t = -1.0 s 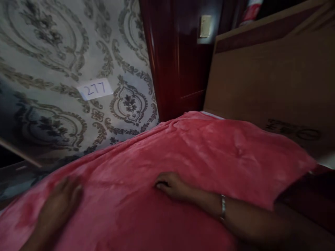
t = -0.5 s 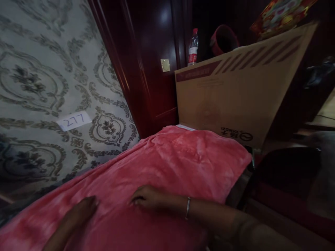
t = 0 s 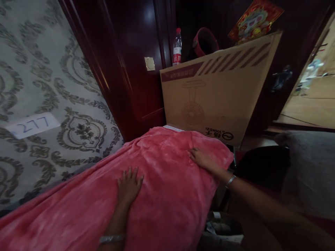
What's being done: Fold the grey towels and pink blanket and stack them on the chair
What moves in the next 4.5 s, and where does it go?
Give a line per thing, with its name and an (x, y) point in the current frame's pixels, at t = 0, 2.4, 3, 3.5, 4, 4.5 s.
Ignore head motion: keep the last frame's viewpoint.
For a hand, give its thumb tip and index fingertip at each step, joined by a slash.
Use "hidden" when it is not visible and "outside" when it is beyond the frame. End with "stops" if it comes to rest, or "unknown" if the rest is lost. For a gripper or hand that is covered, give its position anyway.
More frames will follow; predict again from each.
pink fleece blanket: (139, 194) (135, 185) (139, 185) (143, 184) stops
right hand: (189, 153)/(187, 151) (163, 118)/(159, 111) (172, 149)/(171, 146) (219, 143)/(221, 144) (230, 137)/(230, 137) (214, 137)/(215, 133)

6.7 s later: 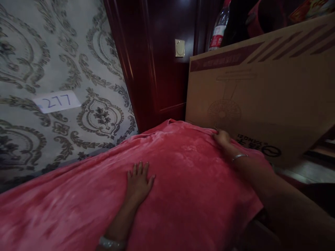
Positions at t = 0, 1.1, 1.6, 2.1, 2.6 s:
pink fleece blanket: (147, 188) (133, 220) (117, 240) outside hidden
left hand: (151, 176)/(147, 164) (162, 179)/(149, 162) (132, 176)/(133, 171) (65, 200)/(52, 198) (29, 246)/(28, 237)
right hand: (213, 134)/(212, 134) (272, 60)/(262, 59) (284, 82)/(275, 70) (293, 69)/(295, 66) outside

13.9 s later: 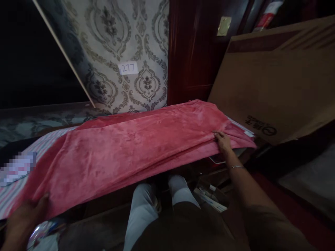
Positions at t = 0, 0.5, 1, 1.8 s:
pink fleece blanket: (128, 150) (126, 148) (130, 145) (131, 144)

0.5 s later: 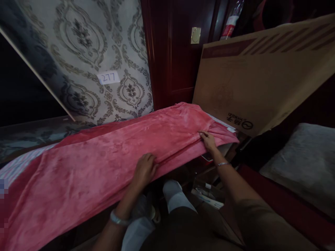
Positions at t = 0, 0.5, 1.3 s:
pink fleece blanket: (113, 162) (118, 157) (119, 156)
left hand: (155, 164)/(156, 160) (163, 160)/(164, 158) (180, 151)/(180, 148)

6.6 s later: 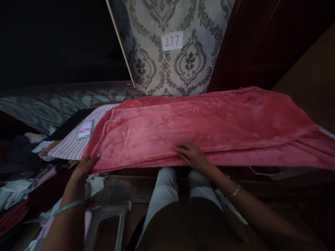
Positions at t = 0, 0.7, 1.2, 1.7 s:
pink fleece blanket: (196, 130) (196, 131) (189, 130) (181, 128)
left hand: (101, 154)/(100, 157) (100, 155)/(99, 158) (107, 134)/(102, 137) (118, 113)/(114, 114)
right hand: (179, 153)/(174, 151) (159, 173)/(151, 161) (139, 169)/(129, 158) (127, 165)/(118, 155)

